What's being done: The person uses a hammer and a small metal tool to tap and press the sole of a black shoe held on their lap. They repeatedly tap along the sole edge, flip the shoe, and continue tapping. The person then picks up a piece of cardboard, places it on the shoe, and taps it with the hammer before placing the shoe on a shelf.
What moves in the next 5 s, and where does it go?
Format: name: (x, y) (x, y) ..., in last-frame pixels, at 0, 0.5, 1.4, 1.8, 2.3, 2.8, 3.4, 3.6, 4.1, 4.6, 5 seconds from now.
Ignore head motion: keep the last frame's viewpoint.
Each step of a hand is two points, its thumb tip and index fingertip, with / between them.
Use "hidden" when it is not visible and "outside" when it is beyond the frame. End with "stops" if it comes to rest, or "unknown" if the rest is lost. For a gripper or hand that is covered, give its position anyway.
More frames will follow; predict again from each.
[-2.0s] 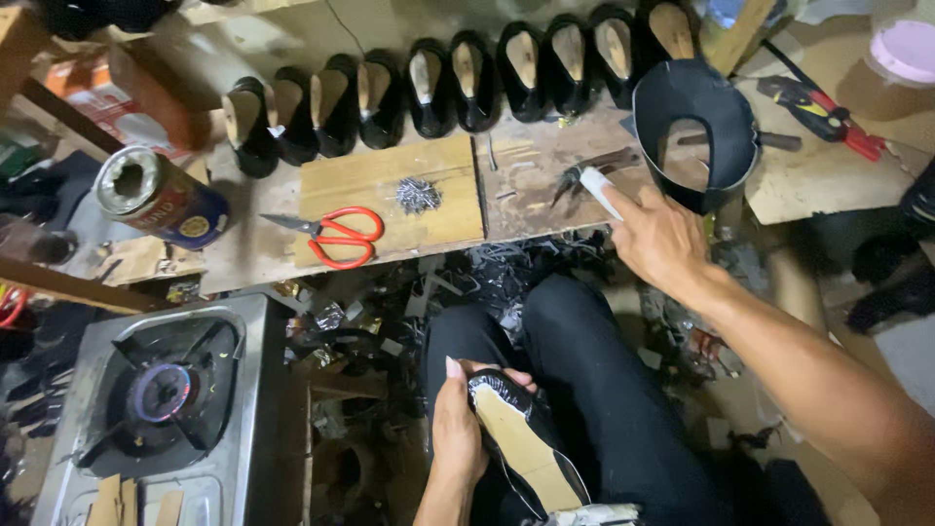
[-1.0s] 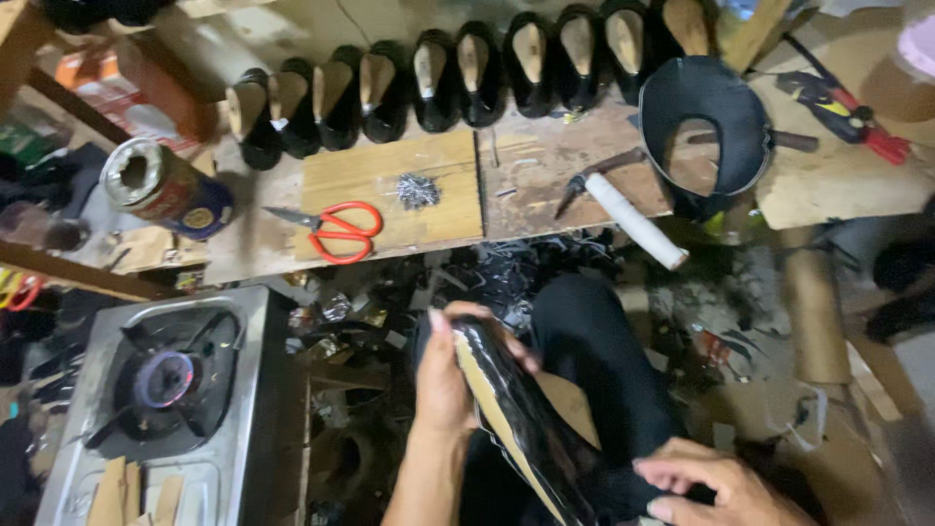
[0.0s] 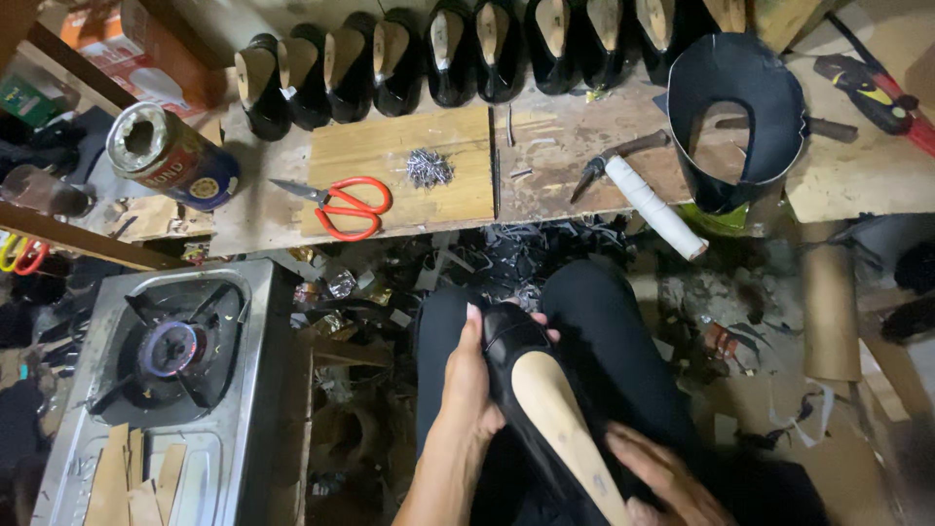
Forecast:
black shoe on wooden last: (552, 409) (568, 424) (561, 432) (565, 436) (563, 438) (540, 431) (551, 435) (551, 430) (562, 412) (541, 424) (543, 426)
metal pincers with white-wrapped handles: hidden outside outside outside outside (631, 524) outside (661, 465) (637, 431) (587, 405) (594, 403)
left hand: (471, 308)/(526, 307) (572, 471)/(558, 349) (572, 460)/(536, 331) (570, 458)/(554, 349) (568, 459)/(550, 357) (559, 410)/(514, 319) (558, 406)/(522, 325) (558, 402)/(514, 327) (573, 411)/(533, 328) (539, 392)/(498, 321) (524, 369)/(504, 326)
right hand: (628, 497)/(616, 448) (574, 439)/(579, 335) (569, 437)/(548, 358) (568, 446)/(550, 370) (563, 458)/(549, 385) outside/(609, 460) outside/(628, 486) (668, 517)/(655, 430) (633, 445)/(621, 447) (580, 417)/(581, 423) (588, 422)/(603, 424)

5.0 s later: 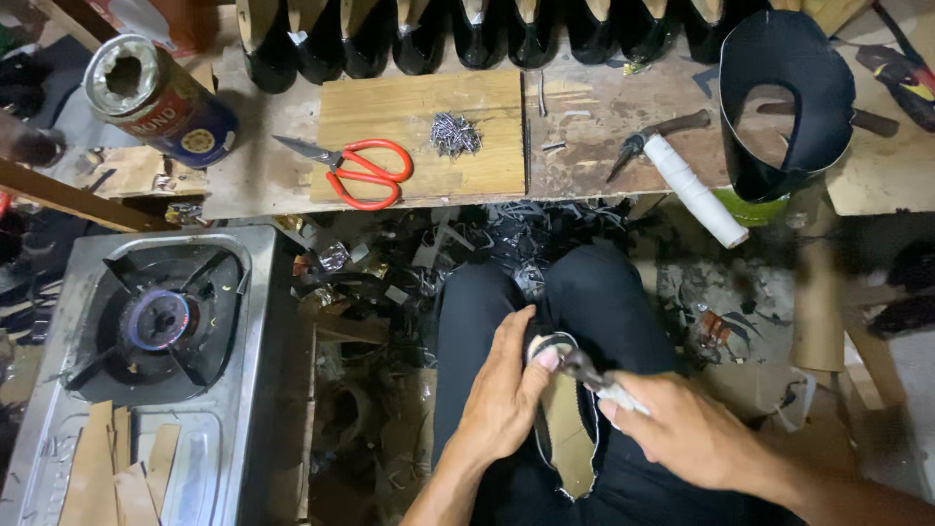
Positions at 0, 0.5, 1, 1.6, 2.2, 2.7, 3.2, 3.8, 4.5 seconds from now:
black shoe on wooden last: (562, 412) (566, 411) (573, 414) (605, 404) (618, 412) (573, 397) (569, 398) (585, 385) (585, 383)
metal pincers with white-wrapped handles: (611, 390) (576, 249) (532, 170) (711, 441) (720, 427) (617, 393) (616, 397) (652, 385) (635, 396)
left hand: (546, 354)/(523, 308) (548, 358)/(527, 310) (572, 373)/(533, 310) (628, 431)/(586, 340) (638, 439)/(602, 346) (580, 384)/(547, 304) (567, 374)/(535, 301) (593, 401)/(574, 313) (591, 387)/(576, 306)
right hand: (608, 409)/(621, 411) (582, 264)/(594, 263) (538, 194)/(537, 195) (724, 457)/(730, 487) (726, 447)/(744, 476) (604, 393)/(605, 382) (604, 402)/(592, 403) (652, 397)/(649, 396) (626, 403)/(604, 385)

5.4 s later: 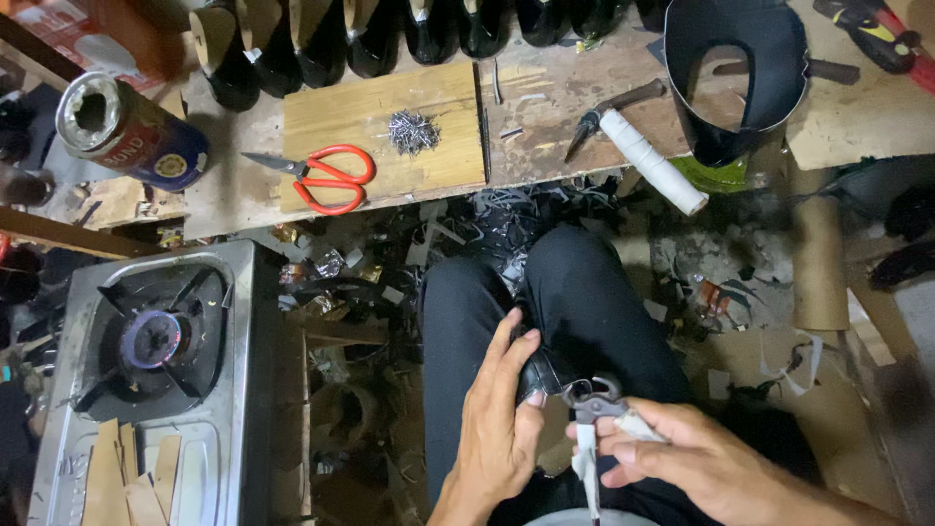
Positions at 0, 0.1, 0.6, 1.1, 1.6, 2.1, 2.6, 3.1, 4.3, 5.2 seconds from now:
black shoe on wooden last: (546, 387) (547, 391) (556, 398) (591, 377) (575, 392) (605, 459) (549, 388) (564, 396) (584, 482) (595, 362)
metal pincers with white-wrapped handles: (602, 424) (607, 425) (632, 414) (649, 384) (656, 403) (698, 478) (618, 417) (654, 400) hidden (726, 397)
left hand: (530, 397)/(530, 336) (531, 401)/(531, 339) (564, 406)/(548, 329) (596, 399)/(585, 307) (593, 441)/(538, 324) (583, 455)/(584, 403) (552, 402)/(532, 318) (566, 415)/(562, 336) outside/(560, 409) (528, 462)/(544, 379)
right hand: (624, 443)/(583, 415) (629, 438)/(591, 418) (639, 419)/(611, 424) (664, 411)/(631, 352) (663, 422)/(642, 371) (707, 497)/(682, 445) (625, 435)/(591, 382) (639, 418)/(603, 397) (643, 491)/(640, 467) (710, 407)/(689, 390)

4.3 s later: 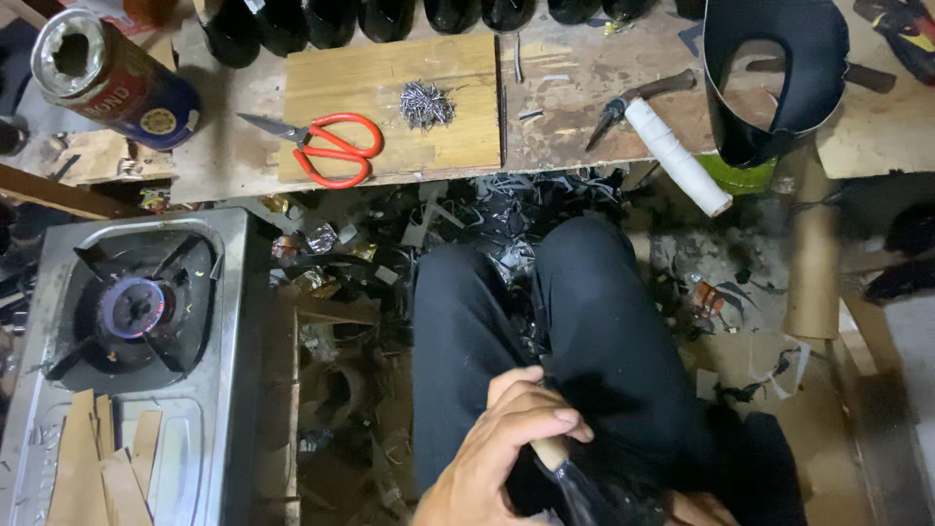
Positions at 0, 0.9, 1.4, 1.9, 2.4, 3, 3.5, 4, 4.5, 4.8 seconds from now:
black shoe on wooden last: (587, 485) (597, 360) (383, 368) (104, 332) (74, 301) (456, 327) (519, 299) (525, 295) (520, 288) (521, 284)
metal pincers with white-wrapped handles: hidden (723, 402) (633, 394) (613, 378) (616, 381) (585, 379) (550, 356) (535, 344) stops
left hand: outside/(566, 409) (524, 458)/(541, 373) (358, 449)/(392, 395) (145, 367)/(137, 365) (124, 375)/(10, 328) (433, 414)/(412, 342) (481, 339)/(475, 303) (489, 340)/(482, 308) (502, 317)/(505, 283) (501, 309)/(504, 278)
right hand: (625, 485)/(624, 462) (706, 411)/(685, 392) (638, 401)/(620, 372) (612, 381)/(612, 351) (613, 387)/(613, 355) (577, 403)/(579, 404) (553, 362)/(538, 346) (572, 374)/(542, 319) (559, 360)/(533, 311) (564, 355)/(544, 307)

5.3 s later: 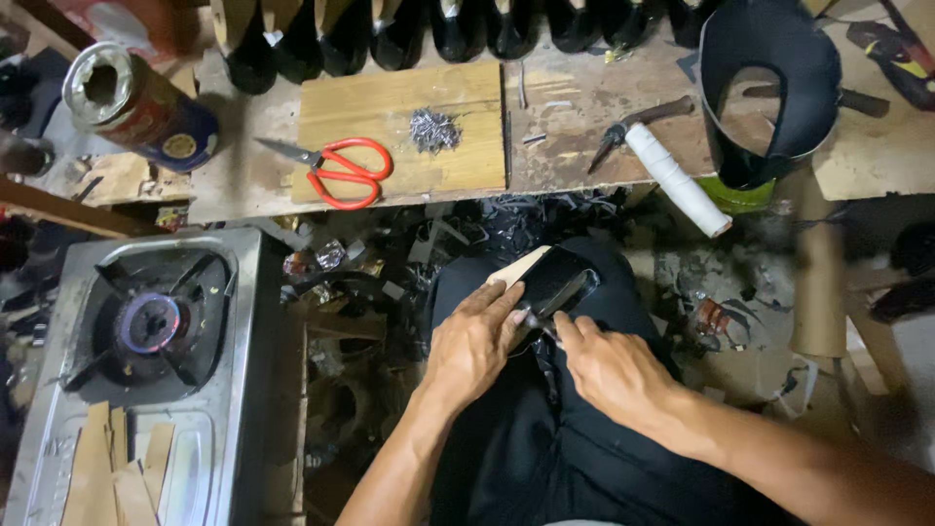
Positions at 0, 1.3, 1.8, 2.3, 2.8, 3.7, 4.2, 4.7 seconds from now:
black shoe on wooden last: (526, 300) (535, 303) (539, 307) (538, 300) (543, 309) (535, 313) stops
metal pincers with white-wrapped handles: (552, 336) (577, 334) (613, 328) (604, 327) (612, 323) (580, 345) (541, 363) (552, 391)
left hand: (516, 319)/(515, 287) (551, 313)/(545, 277) (547, 324)/(549, 278) (560, 307)/(548, 272) (546, 310)/(536, 263) (506, 335)/(500, 299) (507, 362)/(497, 296) (500, 364)/(498, 293)
right hand: (577, 356)/(563, 312) (599, 362)/(591, 317) (610, 341)/(607, 314) (619, 345)/(612, 298) (596, 331)/(603, 330) (581, 357)/(591, 355) (545, 370)/(558, 363) (541, 381)/(549, 362)

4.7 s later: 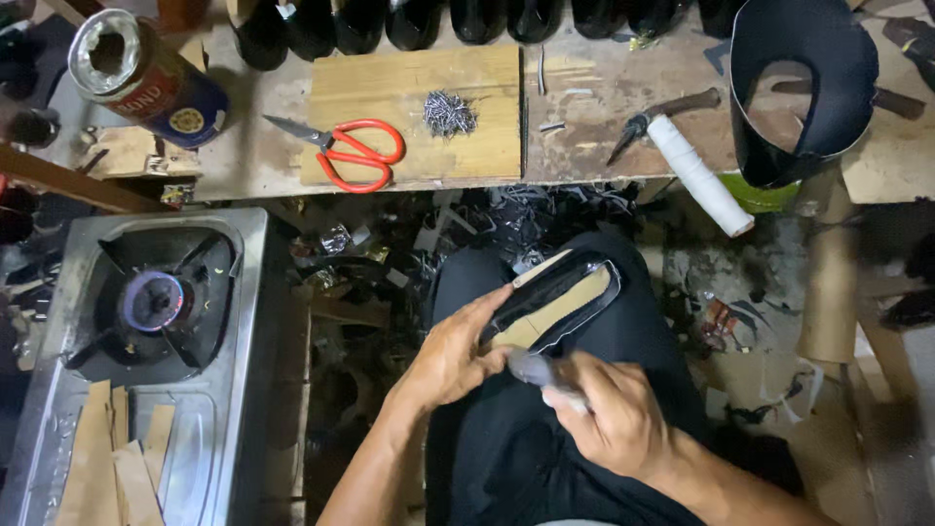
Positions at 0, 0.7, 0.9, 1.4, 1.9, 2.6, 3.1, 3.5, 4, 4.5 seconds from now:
black shoe on wooden last: (544, 310) (541, 307) (541, 308) (534, 309) (569, 274) (545, 289) (547, 306) stops
metal pincers with white-wrapped handles: (558, 387) (538, 354) (573, 361) (605, 330) (629, 342) (560, 362) (563, 378) (564, 392) (561, 374) (561, 371)
left hand: (504, 357)/(506, 285) (503, 360)/(504, 287) (504, 359)/(503, 286) (499, 348)/(499, 289) (581, 262)/(581, 186) (503, 344)/(492, 289) (507, 364)/(521, 307) (508, 362)/(524, 310) (507, 365)/(524, 313) (508, 366)/(523, 306)
right hand: (548, 377)/(556, 358) (544, 367)/(561, 365) (560, 358)/(581, 362) (596, 338)/(605, 352) (621, 343)/(611, 332) (570, 378)/(553, 349) (570, 392)/(561, 357) (574, 405)/(561, 351) (571, 393)/(559, 339) (571, 397)/(575, 353)

